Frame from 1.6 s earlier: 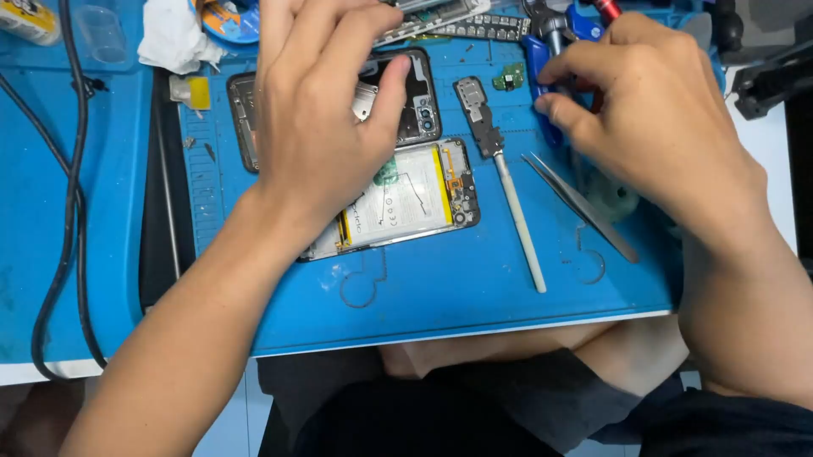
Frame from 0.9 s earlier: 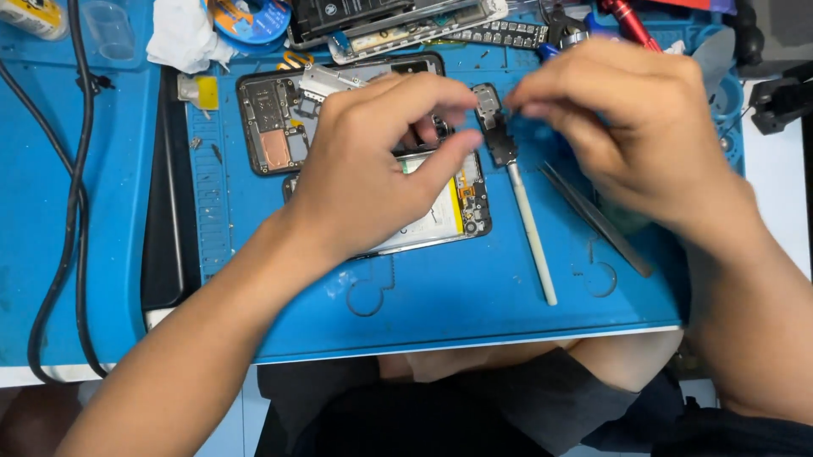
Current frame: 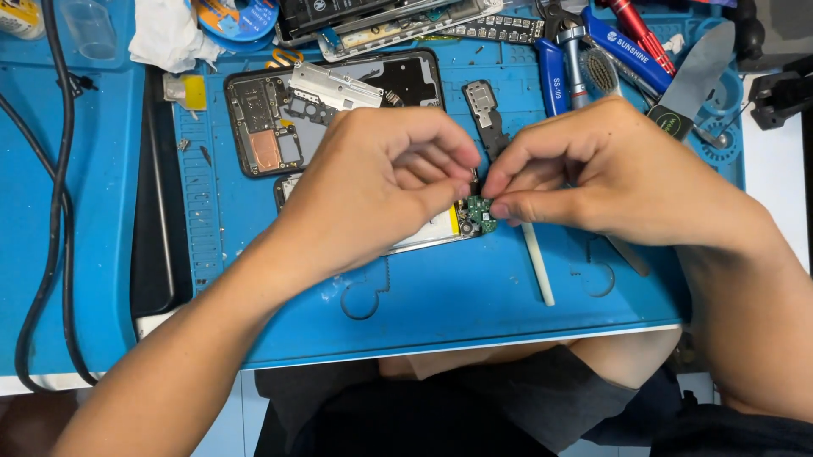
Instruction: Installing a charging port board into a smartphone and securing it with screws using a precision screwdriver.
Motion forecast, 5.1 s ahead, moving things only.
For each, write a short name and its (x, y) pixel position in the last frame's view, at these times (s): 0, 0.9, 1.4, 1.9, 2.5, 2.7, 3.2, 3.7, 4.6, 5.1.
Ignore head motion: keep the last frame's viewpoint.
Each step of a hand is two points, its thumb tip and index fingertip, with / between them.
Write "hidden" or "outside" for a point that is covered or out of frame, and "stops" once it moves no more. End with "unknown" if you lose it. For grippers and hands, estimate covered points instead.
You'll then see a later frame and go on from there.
left hand: (471, 186)/(478, 174) (447, 210)/(453, 210) (446, 213)/(454, 205) (462, 207)/(451, 204) (454, 235)/(448, 218) (452, 233)/(456, 223) (430, 219)/(438, 228) (446, 222)/(431, 228) (433, 218)/(421, 224) (437, 239)/(429, 228)
right hand: (499, 219)/(477, 200) (485, 212)/(470, 202) (487, 223)/(469, 207) (488, 229)/(488, 210) (513, 225)/(484, 211) (519, 234)/(483, 223) (541, 225)/(491, 210) (492, 233)/(516, 229) (512, 224)/(471, 206) (519, 228)/(475, 207)

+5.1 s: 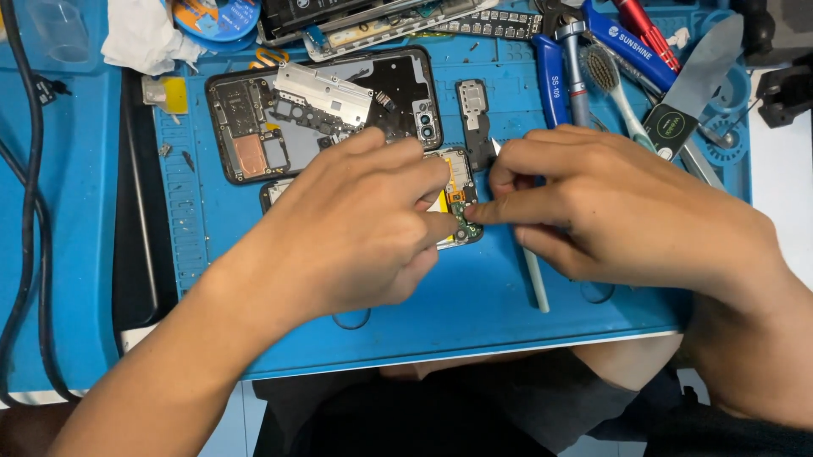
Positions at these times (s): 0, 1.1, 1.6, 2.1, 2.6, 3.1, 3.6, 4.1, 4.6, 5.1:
silver craft knife: (531, 259) (531, 259) (531, 259) (531, 259) (531, 259) (492, 246) stops
left hand: (429, 245)/(421, 233) (447, 216)/(450, 209) (447, 223)/(442, 213) (461, 222)/(440, 213) (457, 221)/(437, 217) (458, 221)/(439, 217) (461, 219)/(449, 212) stops
right hand: (514, 233)/(469, 212) (466, 232)/(470, 220) (466, 223)/(469, 209) (468, 214)/(467, 206) (470, 216)/(469, 210) (475, 222)/(481, 217) (475, 219)/(480, 222) (473, 225)/(478, 222) (471, 229)/(481, 234) (472, 223)/(482, 228)

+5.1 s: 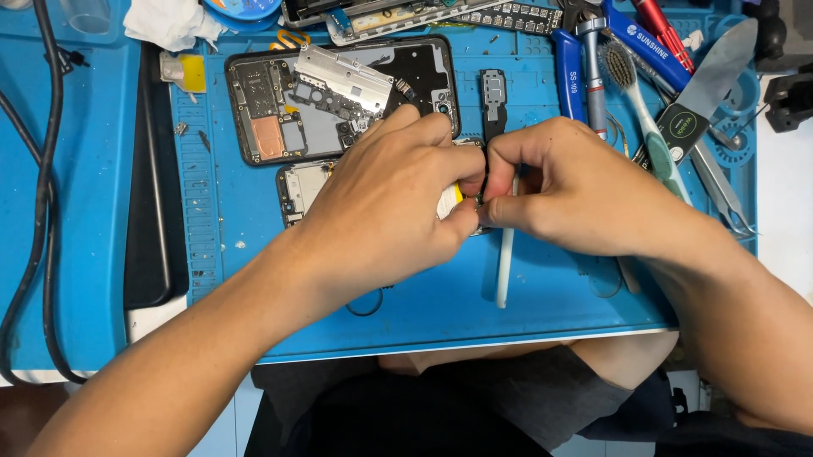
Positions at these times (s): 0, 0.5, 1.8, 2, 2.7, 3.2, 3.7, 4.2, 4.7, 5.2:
left hand: (473, 204)/(466, 200) (472, 207)/(466, 202) (477, 204)/(463, 200) (473, 203)/(462, 201) (473, 207)/(463, 197) (470, 197)/(454, 210) (477, 201)/(467, 204) (472, 205)/(464, 205) (473, 205)/(482, 207) (467, 210)/(460, 201)
right hand: (488, 212)/(499, 217) (495, 212)/(501, 217) (490, 202)/(516, 207) (485, 206)/(507, 205) (484, 207)/(487, 201) (488, 189)/(489, 200) (497, 204)/(493, 196) (492, 211)/(484, 203) (473, 212)/(489, 211) (480, 206)/(501, 210)

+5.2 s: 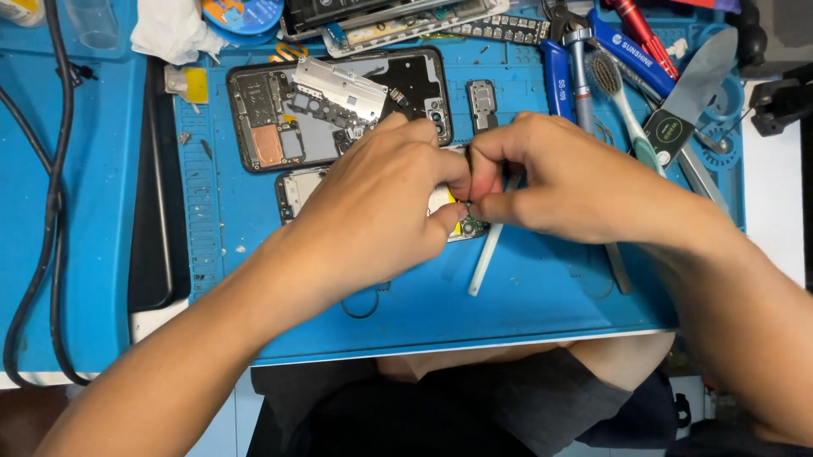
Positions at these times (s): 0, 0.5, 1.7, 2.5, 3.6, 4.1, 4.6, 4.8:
small green charging port board: (471, 223) (477, 218) (474, 218) (474, 217) (485, 207) (478, 209) stops
green and white toothbrush: (639, 138) (639, 138) (639, 138) (639, 138) (639, 138) (653, 172) (673, 172) (663, 143)
silver craft knife: (495, 230) (534, 215) stops
left hand: (461, 215)/(454, 206) (457, 212)/(450, 217) (445, 239)/(430, 220) (438, 222)/(446, 217) (470, 290)/(451, 232) (466, 324)/(455, 234) (450, 359)/(477, 216) (448, 361)/(474, 219)
right hand: (474, 211)/(493, 214) (520, 215)/(497, 195) (504, 231)/(477, 208) (500, 231)/(474, 205) (538, 215)/(483, 202) (626, 132)/(621, 79) (641, 101)/(636, 44) (610, 158)/(550, 100)

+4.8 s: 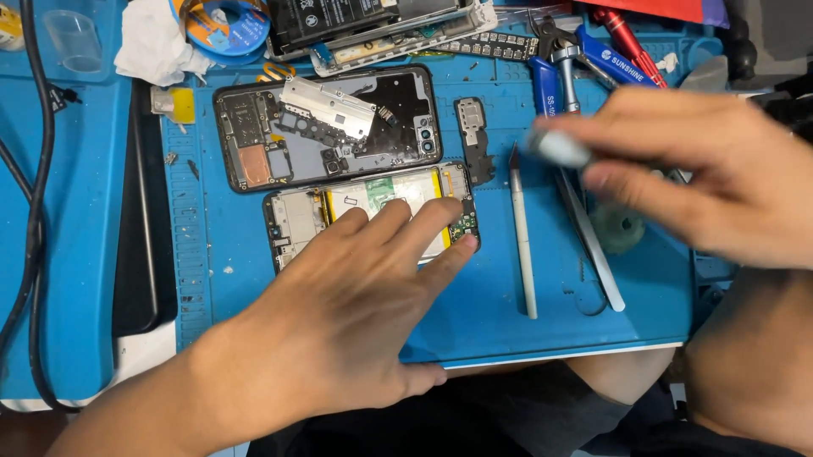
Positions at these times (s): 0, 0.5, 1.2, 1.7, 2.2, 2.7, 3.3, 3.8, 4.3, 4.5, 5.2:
green and white toothbrush: (648, 165) (591, 162) (581, 135) (584, 135) (616, 127) (620, 155) (623, 156) (636, 182) (641, 188) (650, 203) hidden
left hand: (437, 382)/(462, 238) (438, 386)/(465, 235) (440, 379)/(464, 234) (438, 380)/(463, 236) (434, 381)/(467, 236) (431, 387)/(469, 236) (439, 374)/(463, 236) (470, 378)/(455, 238) (448, 323)/(443, 246) (448, 318)/(441, 249) (451, 328)/(460, 234)
right hand: (597, 178)/(535, 120) (548, 207)/(508, 195) (532, 195)/(488, 201) (523, 210)/(491, 216) (559, 115)/(556, 97) (578, 127)/(575, 110) (578, 125)/(580, 108) (585, 122)/(591, 97) (615, 143)/(628, 81) (617, 149)/(637, 85) (495, 164)/(478, 118)

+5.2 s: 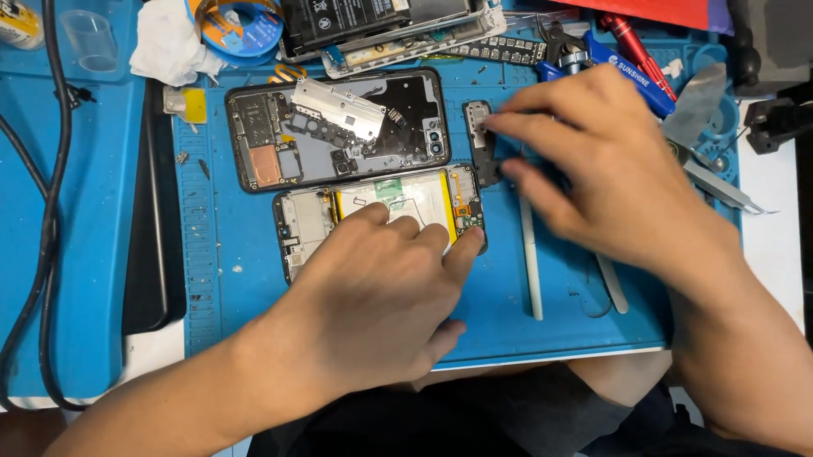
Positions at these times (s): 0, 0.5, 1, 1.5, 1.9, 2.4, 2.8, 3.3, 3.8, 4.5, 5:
black and silver speaker module: (483, 143) (485, 148) (477, 208) (475, 210) stops
left hand: (457, 327)/(467, 233) (451, 331)/(473, 235) (447, 323)/(459, 236) (444, 315)/(459, 244) (445, 307)/(395, 292) (431, 240)/(408, 248) (398, 239)/(407, 254) (393, 239)/(404, 251) (472, 252)/(467, 173) (468, 245)/(458, 204) (464, 242)/(456, 206)
right hand: (503, 164)/(487, 119) (493, 195)/(478, 126) (493, 258)/(470, 195) (488, 257)/(471, 200) (481, 258)/(464, 198) (478, 257)/(461, 197) (484, 262)/(463, 198) (478, 260)/(463, 204) (493, 238)/(484, 217) (500, 231)/(513, 222) (507, 245)/(506, 236)

